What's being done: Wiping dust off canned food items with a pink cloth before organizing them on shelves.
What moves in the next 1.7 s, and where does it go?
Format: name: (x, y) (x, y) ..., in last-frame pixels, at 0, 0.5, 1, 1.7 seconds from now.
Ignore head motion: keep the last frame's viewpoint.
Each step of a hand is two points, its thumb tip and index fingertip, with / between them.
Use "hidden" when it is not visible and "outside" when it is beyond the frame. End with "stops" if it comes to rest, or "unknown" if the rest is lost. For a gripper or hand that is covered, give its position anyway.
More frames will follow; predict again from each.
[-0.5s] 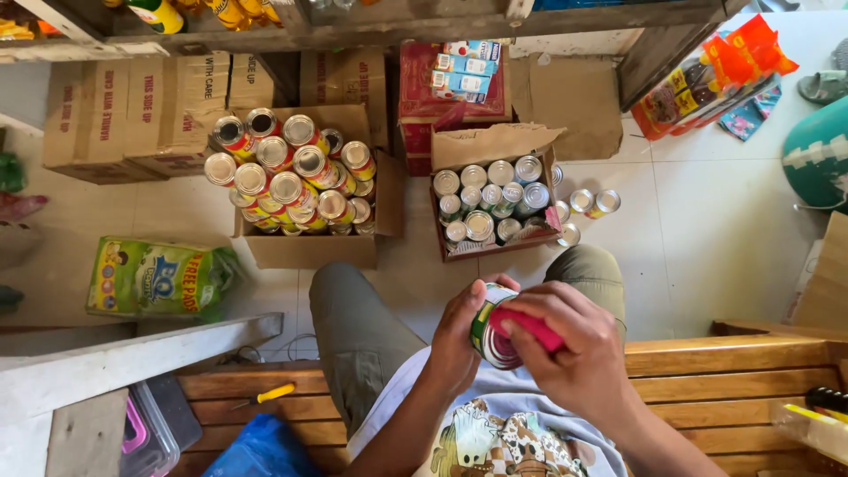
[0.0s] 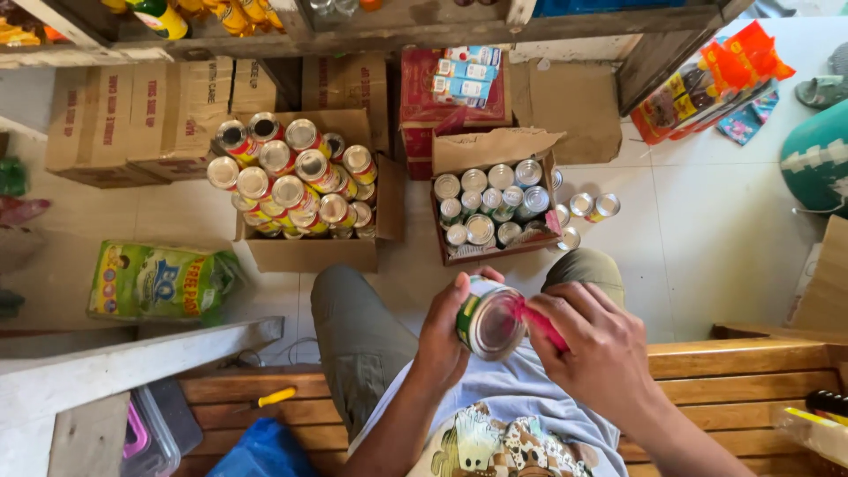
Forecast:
pink cloth: (541, 325) (504, 334) (507, 352) (518, 326)
right hand: (530, 319)/(525, 304) (489, 325)/(490, 309) (489, 350)/(487, 331) (501, 327)/(501, 305)

